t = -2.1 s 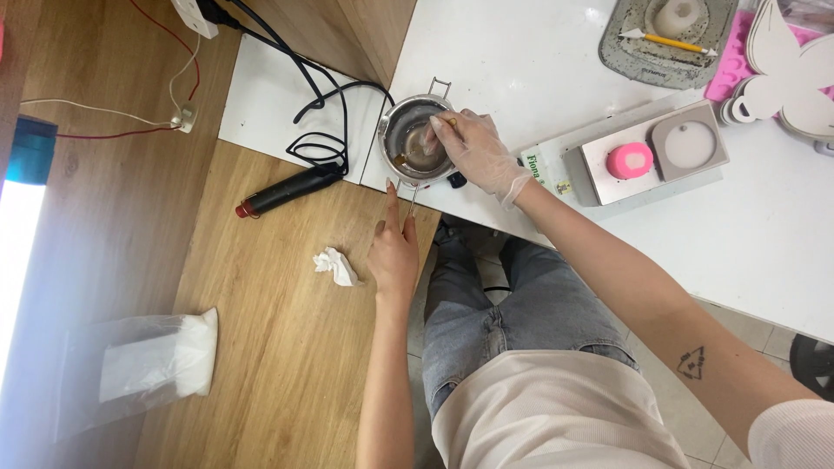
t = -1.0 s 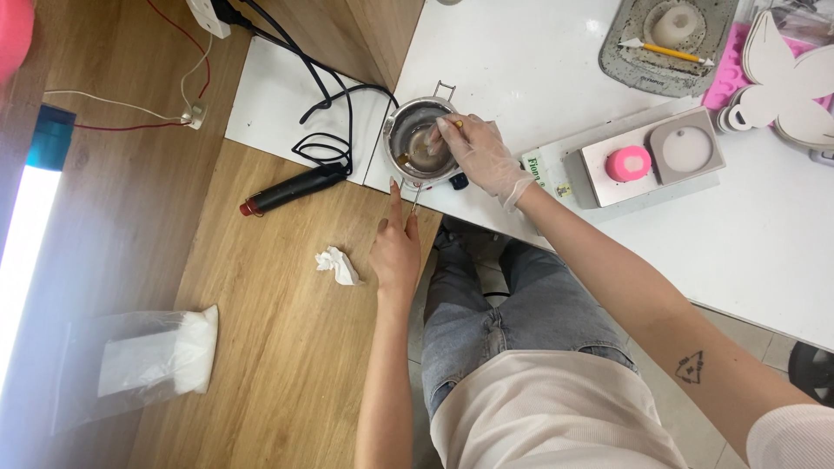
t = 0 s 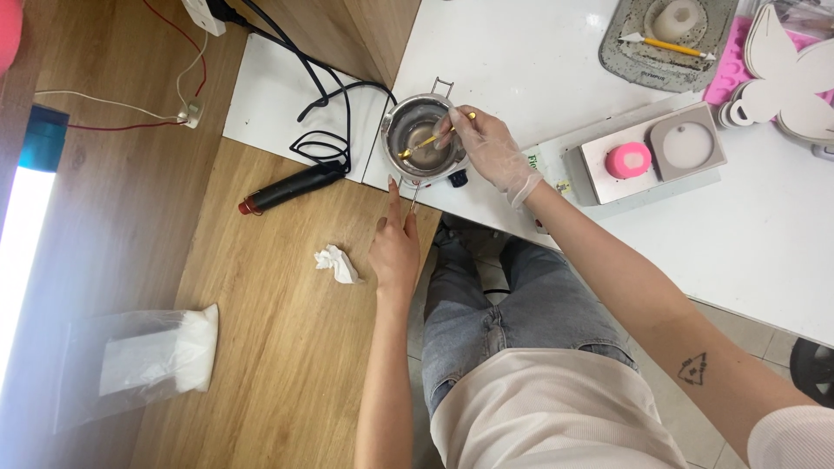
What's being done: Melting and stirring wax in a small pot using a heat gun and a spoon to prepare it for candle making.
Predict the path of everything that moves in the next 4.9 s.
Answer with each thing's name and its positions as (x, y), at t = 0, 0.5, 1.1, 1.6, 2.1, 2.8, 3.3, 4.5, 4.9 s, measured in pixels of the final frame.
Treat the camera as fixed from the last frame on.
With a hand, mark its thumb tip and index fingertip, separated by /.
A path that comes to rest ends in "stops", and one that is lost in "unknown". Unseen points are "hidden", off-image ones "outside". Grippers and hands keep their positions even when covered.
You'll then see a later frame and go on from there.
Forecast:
gold long-handled spoon: (435, 137) (431, 137) (430, 138) (438, 134) (437, 141) (433, 142) (438, 142) (348, 267) (323, 317)
crumpled white tissue: (338, 263) (338, 263) (338, 263) (338, 263) (338, 263) (338, 263) (338, 263) (337, 262) (304, 303)
left hand: (414, 215)/(389, 180) (413, 214)/(390, 181) (413, 213)/(390, 181) (414, 213)/(390, 179) (414, 214)/(389, 182) (415, 214)/(391, 182) (416, 214)/(390, 183) (340, 265)/(334, 265) (314, 306)/(301, 312)
right hand: (451, 112)/(441, 133) (442, 118)/(437, 137) (442, 117)/(439, 140) (466, 105)/(453, 125) (447, 121)/(440, 140) (447, 121)/(440, 142) (466, 109)/(454, 133) (371, 244)/(362, 254) (347, 310)/(342, 308)

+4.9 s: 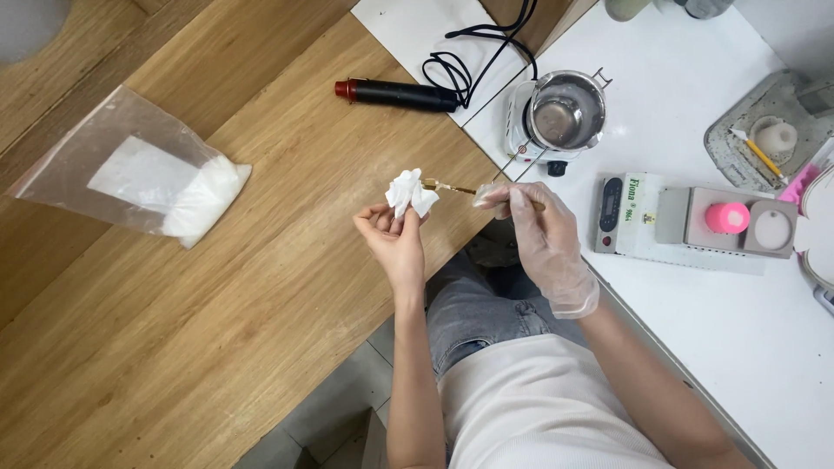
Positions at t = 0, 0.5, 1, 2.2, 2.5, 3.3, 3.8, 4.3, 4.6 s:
gold long-handled spoon: (477, 193) (479, 214) (484, 218) (558, 176) (626, 139) (589, 119) (600, 118) (581, 129) (580, 128)
crumpled white tissue: (410, 193) (427, 185) (436, 178) (424, 196) (403, 214) (411, 213) stops
left hand: (408, 204)/(389, 204) (418, 208)/(403, 187) (441, 213)/(415, 178) (408, 208)/(404, 193) (388, 225)/(381, 219) (387, 232)/(358, 220) (393, 243)/(360, 229) (394, 246)/(366, 224) (394, 243)/(366, 226)
right hand: (518, 191)/(494, 195) (493, 233)/(485, 226) (491, 242)/(482, 226) (631, 167)/(590, 175) (664, 125)/(630, 136) (611, 100)/(593, 124) (629, 101)/(606, 125) (606, 113)/(585, 135) (607, 112)/(584, 134)

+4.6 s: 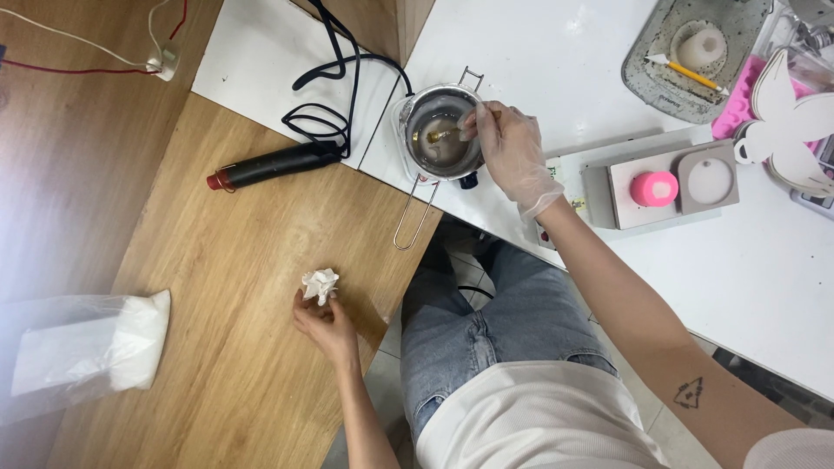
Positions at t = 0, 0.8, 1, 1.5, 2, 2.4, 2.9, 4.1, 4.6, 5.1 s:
gold long-handled spoon: (461, 128) (452, 131) (451, 130) (452, 132) (455, 131) (454, 132) (456, 130) (456, 129) (444, 174) (434, 280)
crumpled white tissue: (319, 285) (319, 285) (319, 285) (319, 285) (319, 285) (319, 285) (319, 285) (319, 285) (319, 272) (339, 332)
left hand: (332, 296)/(297, 291) (333, 297)/(301, 288) (333, 297)/(301, 288) (335, 298)/(303, 289) (335, 299)/(306, 288) (334, 298)/(307, 288) (336, 299)/(307, 290) (336, 300)/(309, 289) (330, 283)/(317, 280) (366, 301)/(327, 285)
right hand: (482, 103)/(470, 128) (474, 107)/(461, 132) (472, 107)/(459, 132) (476, 108)/(461, 129) (477, 108)/(465, 129) (478, 108)/(463, 131) (478, 107)/(463, 131) (482, 106)/(466, 125) (494, 143)/(471, 167) (489, 273)/(465, 281)

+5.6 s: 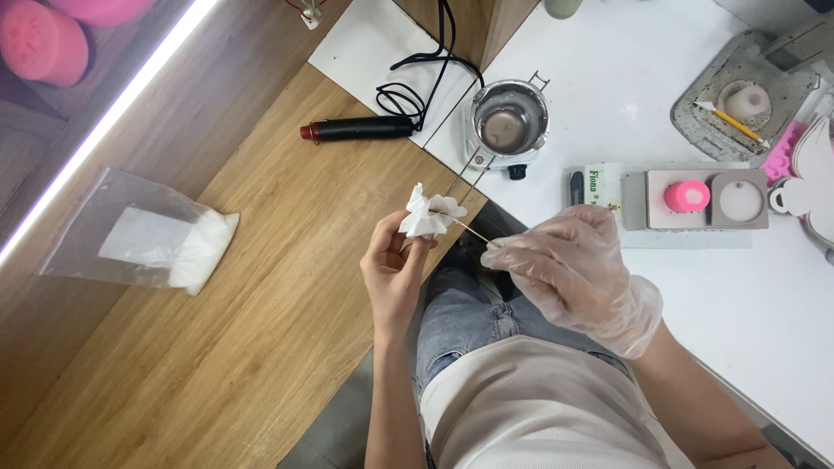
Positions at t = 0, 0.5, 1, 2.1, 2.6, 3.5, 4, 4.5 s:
gold long-handled spoon: (485, 240) (496, 243) (560, 154) (514, 168) (512, 201) (549, 197) (528, 195) (517, 223)
crumpled white tissue: (429, 214) (422, 216) (372, 221) (423, 191) (442, 196) (410, 204) (441, 205) (453, 215)
left hand: (425, 236)/(416, 213) (420, 230)/(416, 217) (367, 223)/(363, 213) (424, 201)/(414, 177) (440, 208)/(434, 186) (404, 208)/(404, 203) (432, 213)/(428, 193) (452, 218)/(427, 193)
right hand: (511, 265)/(495, 257) (524, 266)/(515, 262) (612, 143)/(577, 157) (567, 159)/(531, 179) (558, 211)/(539, 209) (602, 197)/(566, 210) (569, 194)/(543, 204) (530, 225)/(518, 230)

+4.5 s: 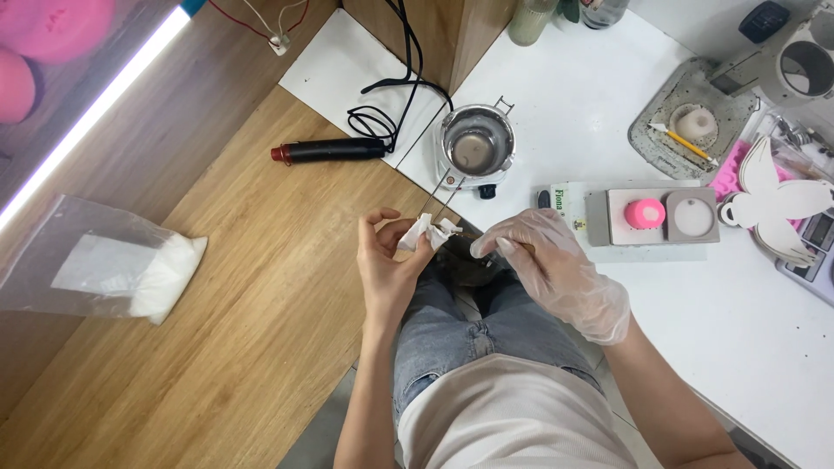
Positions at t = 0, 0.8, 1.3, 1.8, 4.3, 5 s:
gold long-handled spoon: (487, 241) (502, 140) (485, 141) (484, 147) hidden (508, 150)
crumpled white tissue: (427, 233) (340, 237) (343, 248) stops
left hand: (426, 236)/(401, 212) (336, 238)/(310, 241) unknown
right hand: (500, 242)/(489, 247) (522, 124)/(511, 133) (505, 110)/(496, 132) (505, 113)/(498, 132) (514, 120)/(503, 132) (518, 124)/(510, 142)

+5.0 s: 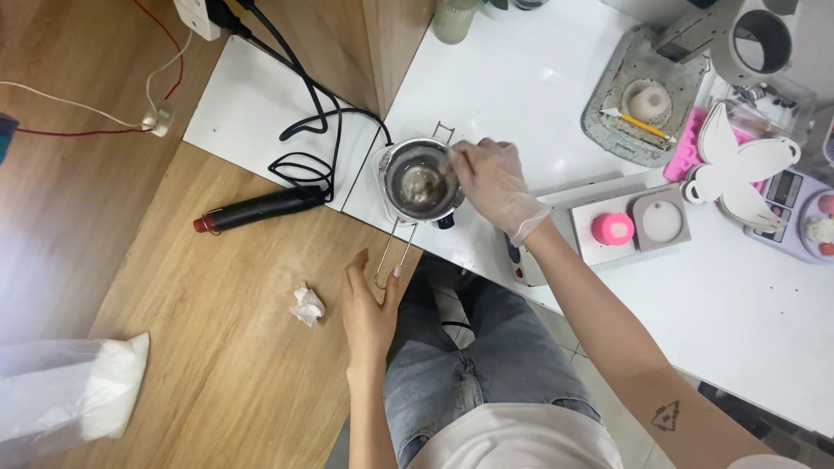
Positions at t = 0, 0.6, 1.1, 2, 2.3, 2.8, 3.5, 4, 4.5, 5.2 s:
gold long-handled spoon: (446, 171) (441, 166) (440, 170) (423, 169) stops
crumpled white tissue: (308, 305) (308, 305) (308, 305) (308, 305) (308, 305) (308, 305) (308, 305) (301, 303) (291, 306) (283, 396)
black heat gun with red nozzle: (261, 208) (261, 208) (261, 208) (261, 208) (247, 209) (245, 243) (261, 442) (368, 411) (412, 393) (415, 405)
left hand: (395, 270)/(363, 252) (411, 262)/(379, 232) (359, 274)/(333, 264) (273, 260)/(242, 213) (225, 216)/(205, 180) (262, 264)/(234, 259) (339, 419)/(275, 390) (311, 304)/(272, 306) (293, 310)/(292, 303) (278, 397)/(275, 385)
right hand: (447, 155)/(443, 170) (449, 153)/(445, 168) (456, 156)/(444, 164) (481, 163)/(487, 140) (533, 222)/(521, 212) (416, 261)/(401, 255) (236, 378)/(228, 333) (379, 343)/(346, 282) (432, 327)/(399, 281) (429, 330)/(394, 291)

